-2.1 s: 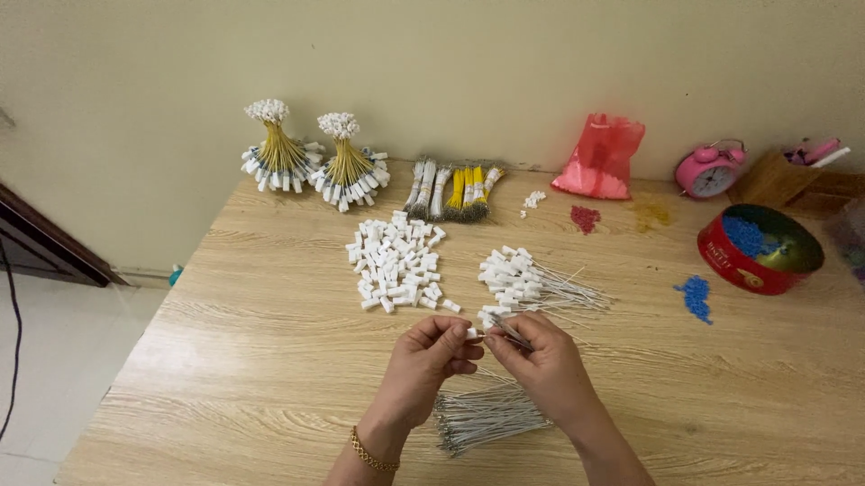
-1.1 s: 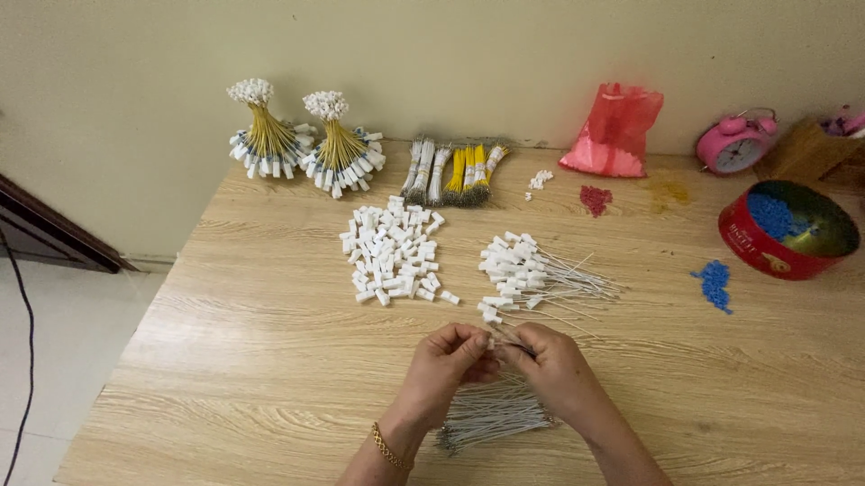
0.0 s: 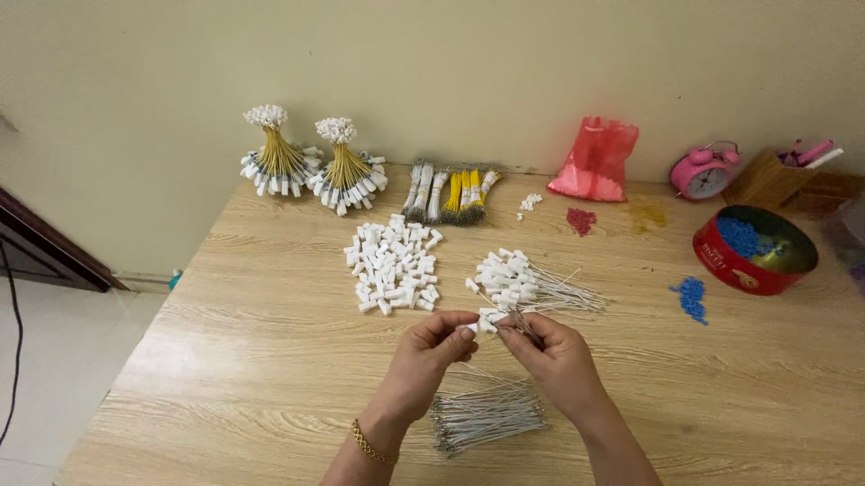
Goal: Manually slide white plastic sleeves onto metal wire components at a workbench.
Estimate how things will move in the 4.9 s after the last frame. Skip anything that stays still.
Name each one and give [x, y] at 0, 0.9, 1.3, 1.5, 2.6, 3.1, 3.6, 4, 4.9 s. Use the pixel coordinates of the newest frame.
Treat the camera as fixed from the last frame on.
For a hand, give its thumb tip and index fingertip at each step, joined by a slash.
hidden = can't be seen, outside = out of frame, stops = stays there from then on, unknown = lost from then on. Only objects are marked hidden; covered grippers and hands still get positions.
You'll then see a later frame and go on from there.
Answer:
small bunch of metal wires: [524, 329] [514, 339] [506, 339] [505, 341] [543, 307] [509, 327] [512, 325] [511, 332] [492, 339]
left hand: [468, 333]/[478, 321] [462, 336]/[469, 328] [467, 339]/[472, 331] [474, 341]/[480, 334] [425, 310]/[431, 297] [417, 323]/[411, 308] [420, 322]/[416, 314] [416, 302]/[414, 297] [448, 323]/[452, 314]
right hand: [506, 335]/[500, 330] [499, 345]/[494, 337] [491, 345]/[495, 350] [494, 346]/[497, 345] [533, 310]/[538, 308] [491, 337]/[488, 337] [491, 334]/[487, 333] [489, 340]/[485, 338] [480, 345]/[487, 340]

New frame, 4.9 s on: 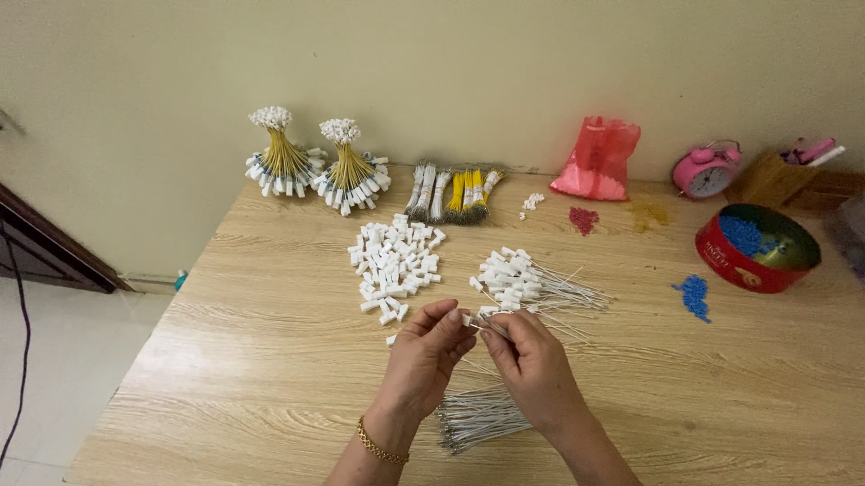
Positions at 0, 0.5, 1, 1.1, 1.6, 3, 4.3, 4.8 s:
small bunch of metal wires: [495, 329] [494, 329] [539, 306] [540, 301] [525, 308] [512, 320] [534, 299] [527, 315]
white plastic sleeve: [440, 307] [440, 307] [440, 307] [457, 304] hidden [470, 300] hidden hidden
white plastic sleeve: [392, 339] [392, 339] [392, 339] [392, 339] [392, 339] [392, 339] hidden [481, 299]
left hand: [452, 315]/[456, 306] [469, 317]/[470, 311] [444, 307]/[441, 294] [453, 316]/[443, 300] [466, 308]/[471, 298] [467, 303]/[471, 299] [399, 327]/[396, 324] [474, 299]/[480, 288]
right hand: [483, 335]/[490, 331] [491, 334]/[498, 325] [535, 308]/[536, 309] [538, 304]/[537, 303] [515, 312]/[509, 315] [496, 326]/[504, 323] [528, 303]/[529, 300] [515, 320]/[509, 316]

